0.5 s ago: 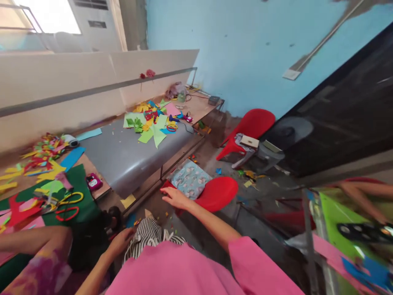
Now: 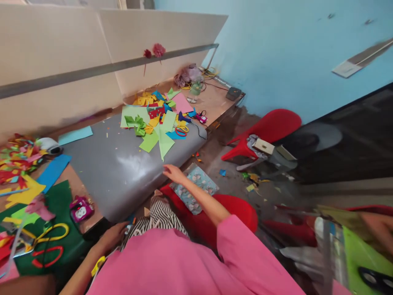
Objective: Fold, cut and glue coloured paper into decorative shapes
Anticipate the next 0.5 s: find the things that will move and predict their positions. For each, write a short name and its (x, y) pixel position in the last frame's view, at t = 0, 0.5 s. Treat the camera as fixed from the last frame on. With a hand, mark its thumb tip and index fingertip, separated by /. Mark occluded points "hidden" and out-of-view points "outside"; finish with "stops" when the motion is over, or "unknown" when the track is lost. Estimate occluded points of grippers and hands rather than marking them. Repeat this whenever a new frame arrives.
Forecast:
right hand: (161, 172)/(162, 167) (165, 139)/(166, 137)

